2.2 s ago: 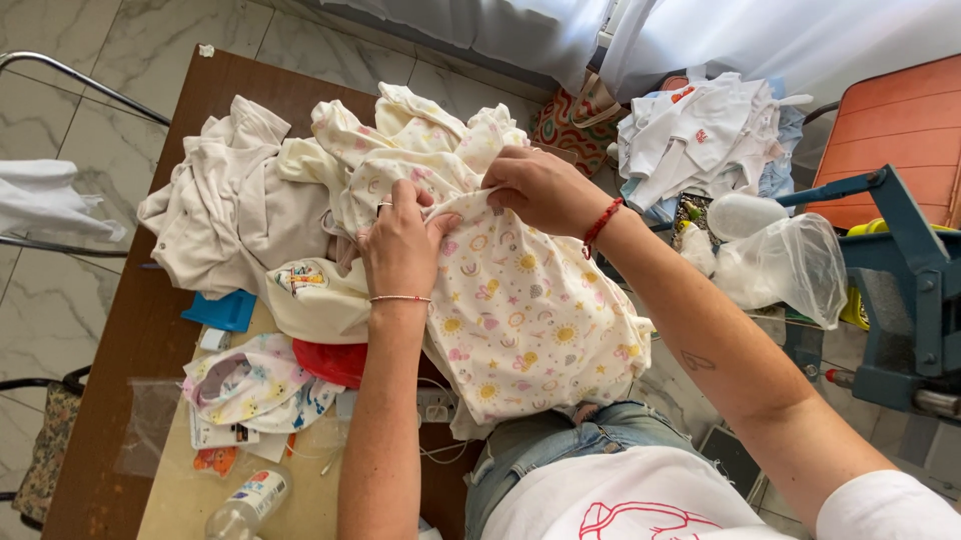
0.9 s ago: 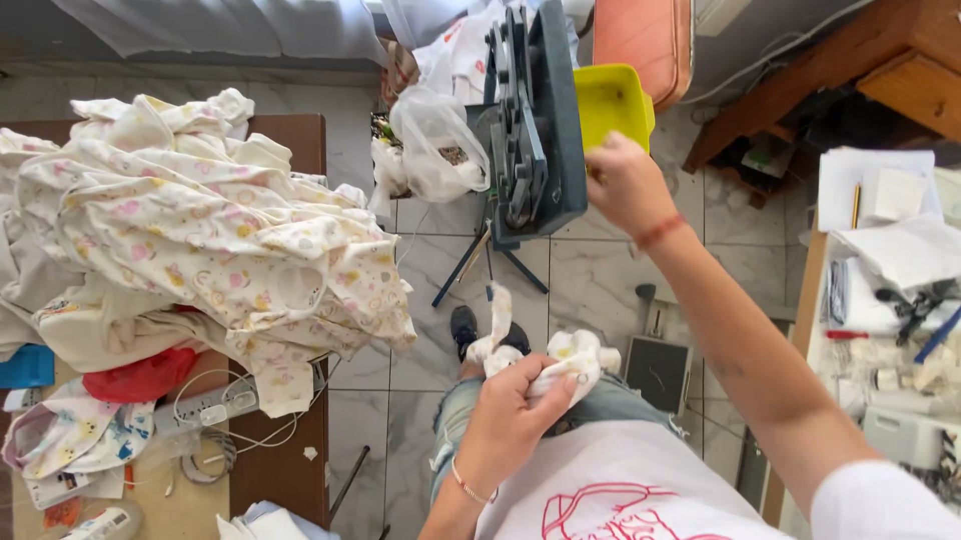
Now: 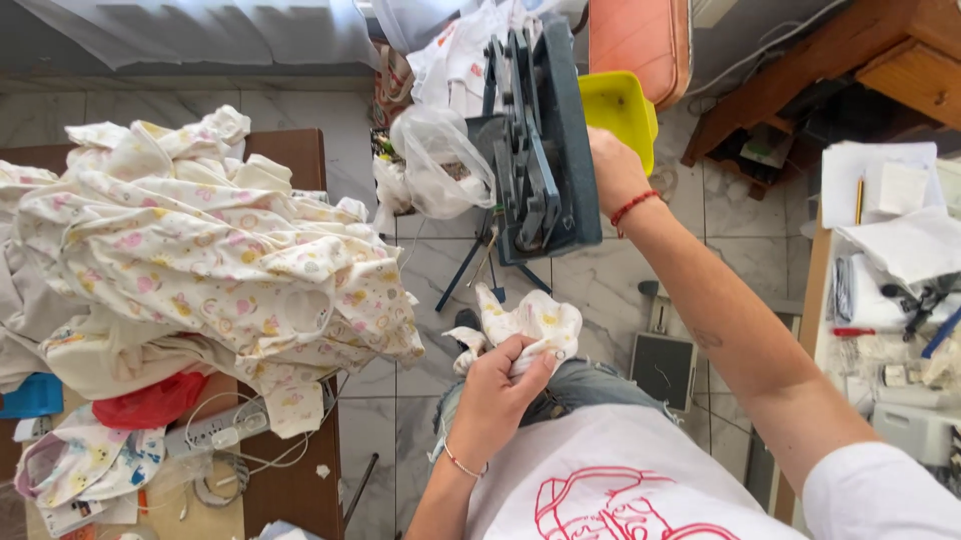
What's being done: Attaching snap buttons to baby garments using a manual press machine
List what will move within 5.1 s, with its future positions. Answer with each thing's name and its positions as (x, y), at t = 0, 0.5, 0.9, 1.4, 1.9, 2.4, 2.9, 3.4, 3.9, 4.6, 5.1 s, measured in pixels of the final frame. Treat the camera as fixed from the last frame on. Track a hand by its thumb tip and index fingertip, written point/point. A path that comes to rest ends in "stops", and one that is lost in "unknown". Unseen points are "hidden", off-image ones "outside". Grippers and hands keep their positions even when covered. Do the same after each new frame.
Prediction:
cream baby onesie with pink and yellow print: (530, 330) (531, 327) (524, 317) (528, 314) (530, 317) (529, 319) (522, 318) (515, 323) (514, 321) (504, 327) (514, 322)
left hand: (550, 358)/(533, 379) (542, 346)/(519, 367) (539, 338)/(520, 364) (539, 341)/(517, 365) (539, 345)/(515, 369) (540, 345)/(521, 369) (527, 340)/(531, 347) (527, 346)/(529, 350) (525, 343)/(526, 350) (522, 349)/(525, 353) (494, 319)/(485, 325)
right hand: (582, 175)/(589, 179) (527, 262)/(536, 223) (524, 244)/(523, 225) (578, 203)/(566, 192) (609, 167)/(607, 170) (611, 167)/(611, 166) (529, 232)/(526, 223) (517, 249)/(519, 261) (520, 247)/(523, 254) (534, 317)/(512, 320) (527, 335)/(527, 343)

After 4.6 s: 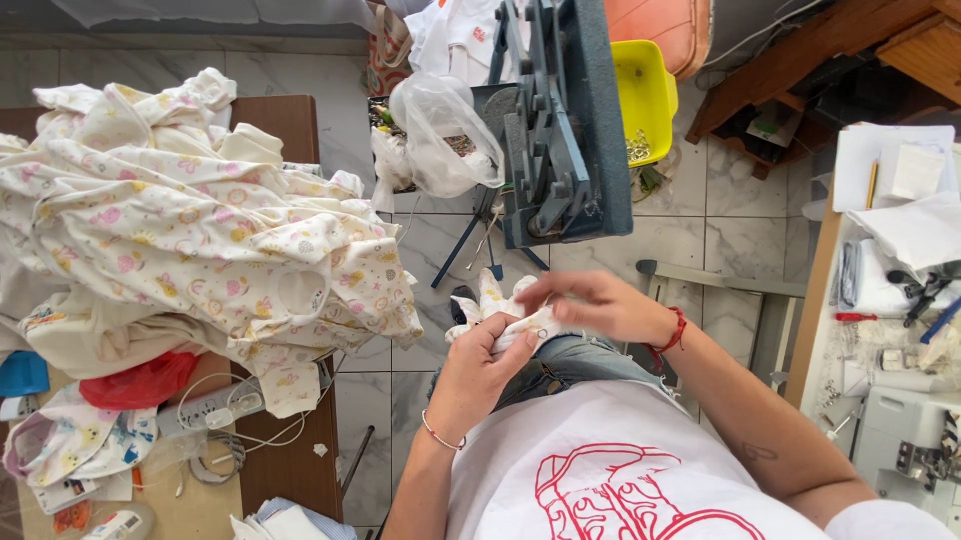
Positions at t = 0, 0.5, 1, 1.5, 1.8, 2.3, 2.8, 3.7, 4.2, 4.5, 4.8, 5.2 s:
cream baby onesie with pink and yellow print: (510, 314) (522, 308) (531, 313) (529, 314) (523, 312) (527, 311) (526, 272) (479, 218) (506, 244) (479, 221) (513, 281) (575, 270)
left hand: (530, 336)/(531, 340) (501, 306)/(491, 311) (538, 328)/(538, 303) (532, 329)/(524, 333) (528, 324)/(524, 328) (529, 324)/(532, 328) (511, 244)/(513, 249) (507, 228)/(504, 234) (507, 238)/(506, 240) (505, 256)/(499, 241) (542, 317)/(540, 297) (601, 302)/(612, 308)
right hand: (544, 304)/(520, 306) (535, 322)/(535, 331) (537, 320)/(545, 329) (538, 318)/(552, 327) (541, 300)/(540, 269) (547, 329)/(526, 294) (543, 243)/(541, 243) (538, 250)/(542, 232) (546, 253)/(553, 226) (558, 262)/(558, 249) (595, 293)/(588, 279) (639, 277)/(642, 248)

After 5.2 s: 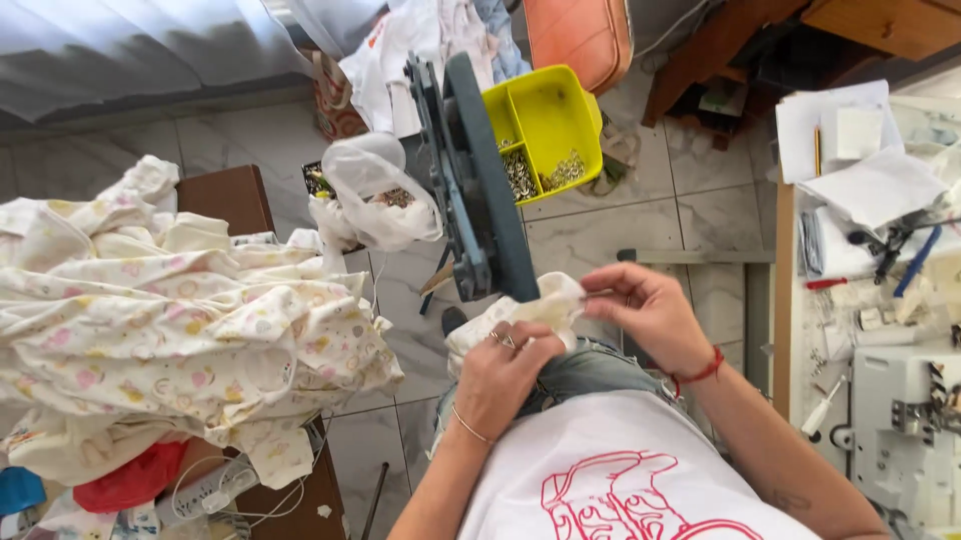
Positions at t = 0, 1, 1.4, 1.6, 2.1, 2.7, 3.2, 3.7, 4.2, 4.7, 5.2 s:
cream baby onesie with pink and yellow print: (521, 315) (529, 309) (537, 306) (535, 313) (477, 315) (468, 320) (455, 321) (471, 319) (474, 320) (456, 322) (446, 328)
left hand: (549, 345)/(561, 349) (554, 327)/(546, 339) (529, 326)/(515, 313) (518, 329)/(523, 332) (484, 338)/(506, 334) (483, 336)/(482, 333) (492, 340)/(482, 336) (501, 343)/(492, 338) (508, 341)/(497, 336) (494, 339)/(482, 339) (489, 345)/(478, 344)
right hand: (585, 310)/(584, 280) (563, 332)/(572, 324) (577, 254)/(574, 262) (532, 180)/(535, 181) (515, 168)/(518, 173) (520, 174)/(520, 183) (503, 239)/(504, 235) (546, 181)/(540, 173) (563, 167)/(565, 168) (511, 239)/(510, 231) (501, 260)/(498, 249)

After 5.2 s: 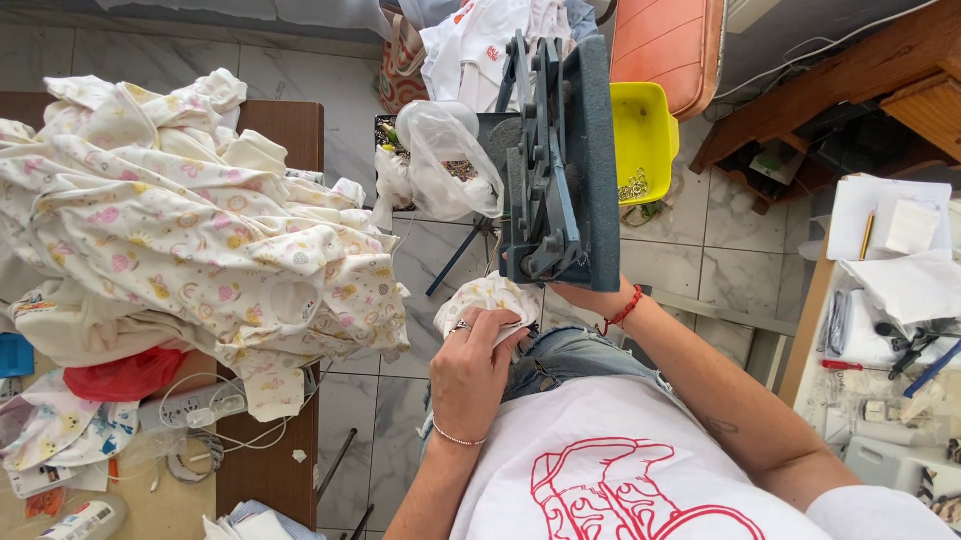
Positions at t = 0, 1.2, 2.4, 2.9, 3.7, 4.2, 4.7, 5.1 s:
cream baby onesie with pink and yellow print: (486, 303) (521, 328) (514, 327) (530, 325) (528, 323) (514, 320) (518, 305) (495, 275)
left hand: (524, 331)/(514, 327) (521, 364)/(538, 366) (526, 370)/(528, 359) (533, 374)/(532, 352) (553, 370)/(559, 360) (540, 368)/(551, 361) (538, 343)/(537, 338) (514, 273)/(512, 274)
right hand: (551, 253)/(551, 241) (558, 367)/(558, 332) (578, 345)/(563, 341) (587, 355)/(587, 348) (590, 353)/(589, 341) (573, 357)/(566, 363) (564, 337)/(567, 343) (533, 281)/(535, 261)

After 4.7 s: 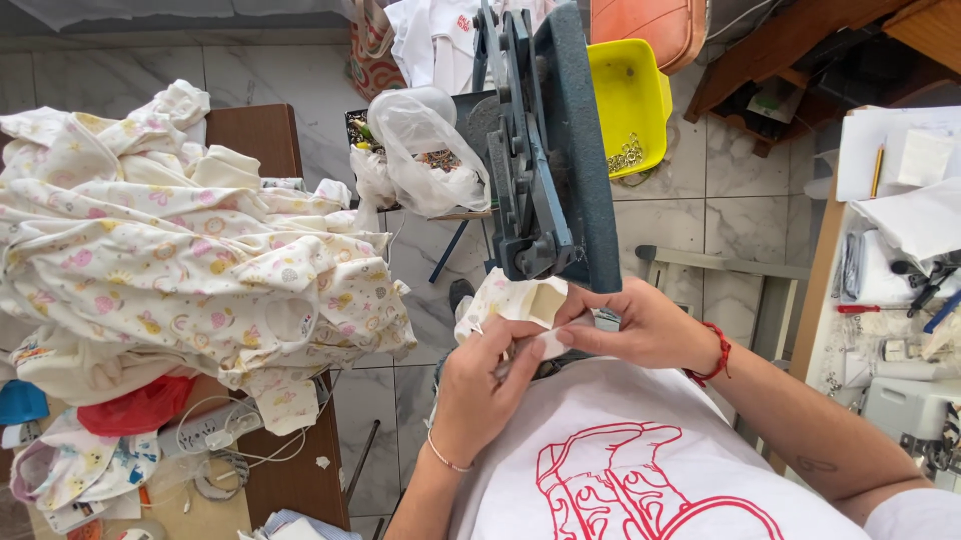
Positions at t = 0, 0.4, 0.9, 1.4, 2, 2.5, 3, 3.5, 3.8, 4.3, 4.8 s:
cream baby onesie with pink and yellow print: (510, 307) (485, 273) (454, 256) (459, 239) (456, 233) (515, 318) (568, 381) (547, 381) (454, 374) (376, 382) (364, 379)
left hand: (536, 345)/(534, 340) (505, 268)/(503, 269) (495, 260)/(495, 261) (492, 257)/(491, 256) (495, 253)/(487, 231) (527, 353)/(528, 338) (571, 411)/(577, 398) (550, 421)/(568, 413) (472, 424)/(468, 413) (390, 428)/(387, 413) (374, 422)/(378, 414)
right hand: (562, 336)/(566, 340) (526, 274)/(526, 252) (515, 279)/(516, 259) (531, 290)/(530, 273) (525, 301)/(523, 277) (553, 359)/(549, 351) (601, 413)/(600, 402) (581, 414)/(572, 402) (494, 402)/(486, 395) (415, 410)/(407, 412) (396, 407)/(385, 399)

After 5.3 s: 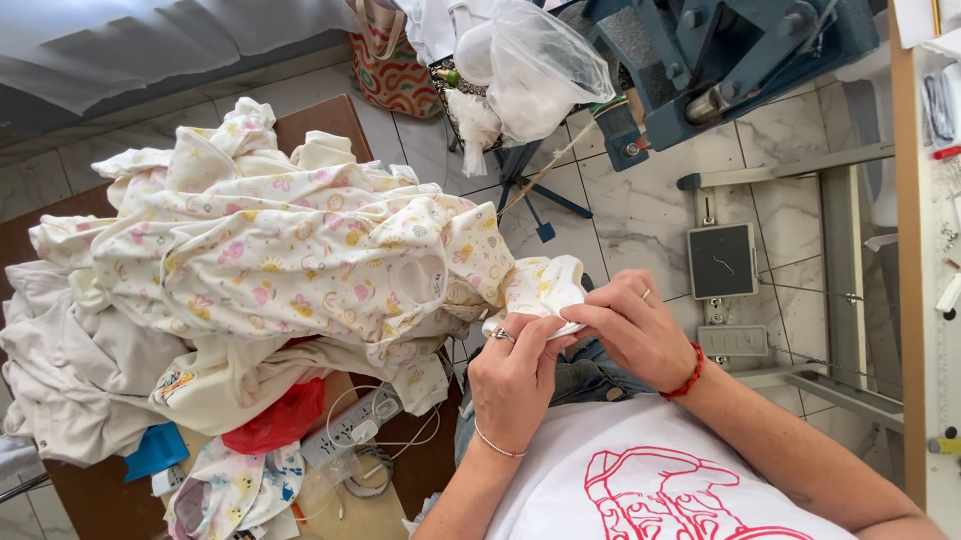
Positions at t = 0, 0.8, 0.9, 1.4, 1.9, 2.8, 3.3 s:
cream baby onesie with pink and yellow print: (541, 293) (553, 291) (550, 293) (535, 296) (242, 283) hidden hidden
cream baby onesie with pink and yellow print: hidden hidden hidden hidden hidden (881, 533) outside
left hand: (560, 329)/(560, 324) (563, 331)/(569, 315) (559, 330)/(568, 318) (576, 339)/(557, 332) outside (885, 510)/(903, 526) outside
right hand: (589, 318)/(567, 311) (608, 324)/(590, 324) (587, 321)/(583, 298) (562, 313)/(556, 316) (655, 297)/(648, 249) (788, 495)/(777, 488) outside

